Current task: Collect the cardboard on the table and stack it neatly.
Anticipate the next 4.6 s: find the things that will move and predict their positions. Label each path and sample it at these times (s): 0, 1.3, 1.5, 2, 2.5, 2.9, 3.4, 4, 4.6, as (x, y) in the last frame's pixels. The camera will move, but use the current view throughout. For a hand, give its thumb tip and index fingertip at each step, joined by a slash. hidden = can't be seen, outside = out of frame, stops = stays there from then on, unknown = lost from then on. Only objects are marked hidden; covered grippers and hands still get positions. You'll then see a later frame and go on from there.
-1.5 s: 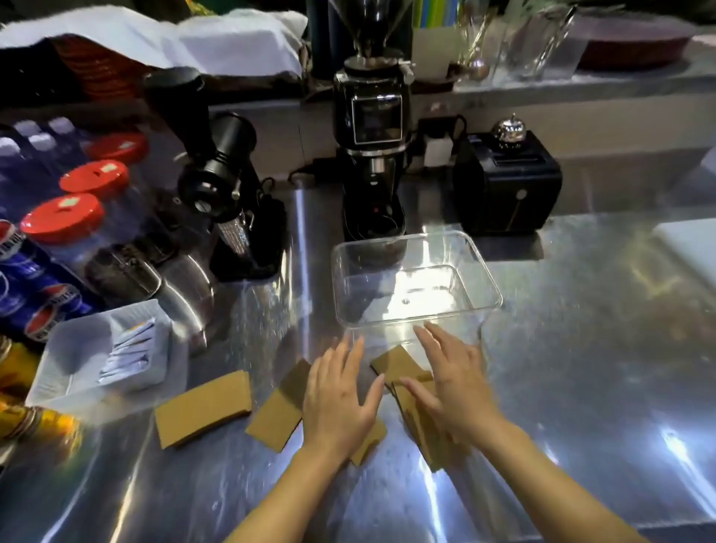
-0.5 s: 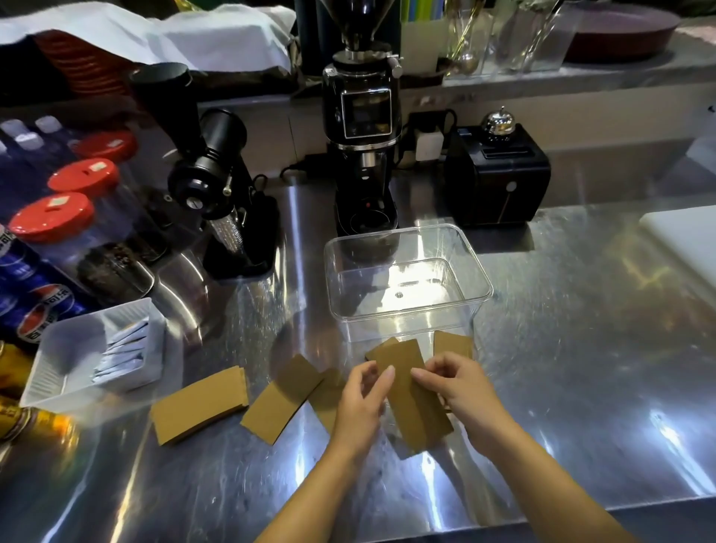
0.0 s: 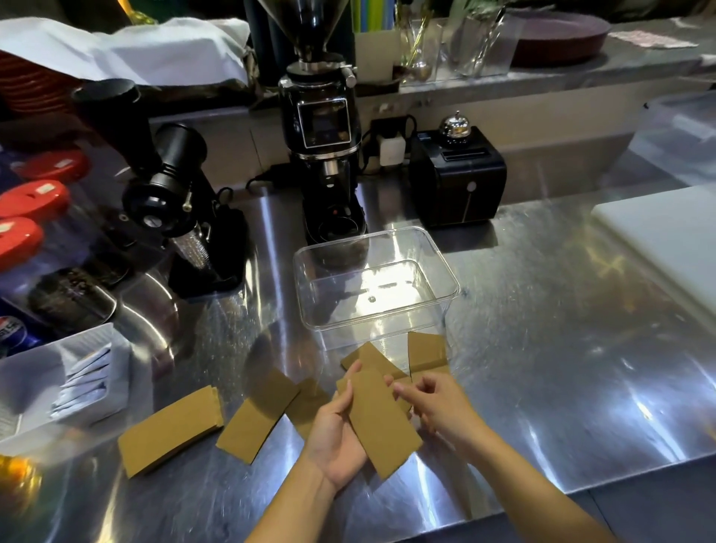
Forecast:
brown cardboard sleeve: (426, 355) (341, 391) (334, 400) (314, 413) (296, 432) hidden hidden hidden hidden
brown cardboard sleeve: (375, 363) (375, 363) (375, 363) (372, 379) (323, 393) (271, 444) (228, 467) (244, 464) hidden
brown cardboard sleeve: (308, 406) (308, 406) (308, 406) (308, 406) (308, 406) (308, 406) (306, 423) (328, 398) (239, 464)
left hand: (356, 378)/(369, 359) (343, 363)/(371, 353) (339, 365)/(362, 353) (304, 379)/(333, 368) (293, 391)/(324, 379) (274, 409)/(295, 386) (229, 428)/(254, 404) (248, 419)/(273, 401) (242, 426)/(279, 408)
right hand: (392, 385)/(414, 399) (357, 400)/(372, 389) (355, 398)/(369, 395) (379, 397)/(406, 377) (352, 390)/(364, 391) (310, 422)/(322, 419) (311, 443)/(340, 386) (346, 396)/(349, 395) (271, 451)/(281, 432)

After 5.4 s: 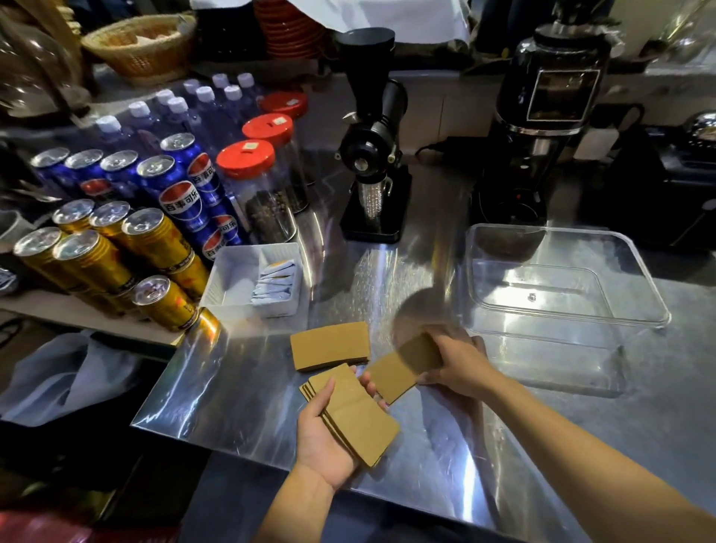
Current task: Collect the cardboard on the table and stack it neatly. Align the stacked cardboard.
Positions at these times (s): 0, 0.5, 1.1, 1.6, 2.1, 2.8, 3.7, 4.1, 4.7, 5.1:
brown cardboard sleeve: (355, 413) (359, 401) (401, 390) (387, 351) hidden hidden hidden hidden hidden hidden
brown cardboard sleeve: (403, 366) (406, 368) (452, 377) (423, 317) (388, 331) (424, 380) (492, 373) (498, 380) (493, 372) (485, 372)
left hand: (343, 377)/(368, 374) (349, 366)/(372, 356) (416, 364)/(438, 361) (379, 316)/(405, 312) (382, 317)/(404, 316) (436, 387)/(438, 344) (433, 340)/(459, 358) (457, 350)/(465, 346) (445, 336)/(463, 351) (438, 385)/(432, 362)
right hand: (415, 375)/(423, 325) (420, 367)/(439, 351) (431, 339)/(432, 335) (442, 336)/(443, 336) (411, 347)/(420, 341) (440, 368)/(427, 348) (490, 366)/(496, 367) (518, 361)/(502, 362) (479, 381)/(496, 372) (481, 380)/(495, 371)

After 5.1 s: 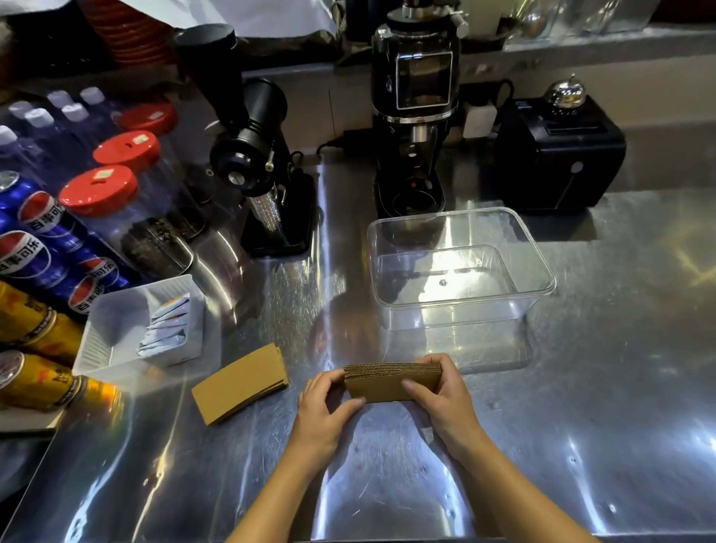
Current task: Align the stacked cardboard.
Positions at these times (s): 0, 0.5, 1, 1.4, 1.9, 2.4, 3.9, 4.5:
brown cardboard sleeve: (390, 383) (389, 384) (360, 372) (266, 360) (237, 379) (240, 376) hidden hidden
stack of brown cardboard sleeves: (239, 384) (239, 384) (239, 384) (239, 384) (239, 384) (239, 384) (253, 377) (264, 383)
left hand: (361, 397)/(353, 373) (357, 395)/(353, 389) (325, 385)/(324, 375) (234, 377)/(223, 370) (207, 398)/(202, 399) (220, 389)/(216, 388) (224, 365)/(235, 355) (231, 373)/(250, 377)
right hand: (401, 383)/(412, 370) (421, 390)/(421, 367) (399, 373)/(402, 360) (303, 346)/(306, 336) (267, 362)/(272, 353) (256, 372)/(274, 368) (287, 337)/(273, 347) (297, 342)/(295, 364)

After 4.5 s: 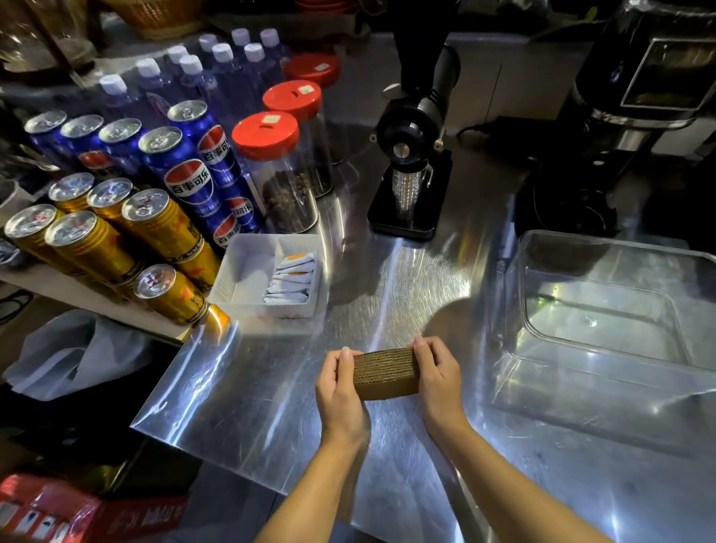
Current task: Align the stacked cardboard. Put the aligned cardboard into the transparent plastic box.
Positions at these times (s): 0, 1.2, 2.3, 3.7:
stack of brown cardboard sleeves: (385, 373) (388, 378) (664, 259) (614, 285)
left hand: (348, 349)/(367, 360) (358, 399)/(350, 372) (591, 257)/(578, 241) (563, 275)/(559, 282)
right hand: (416, 338)/(408, 360) (411, 399)/(415, 350) (688, 274)/(715, 260) (633, 284)/(646, 292)

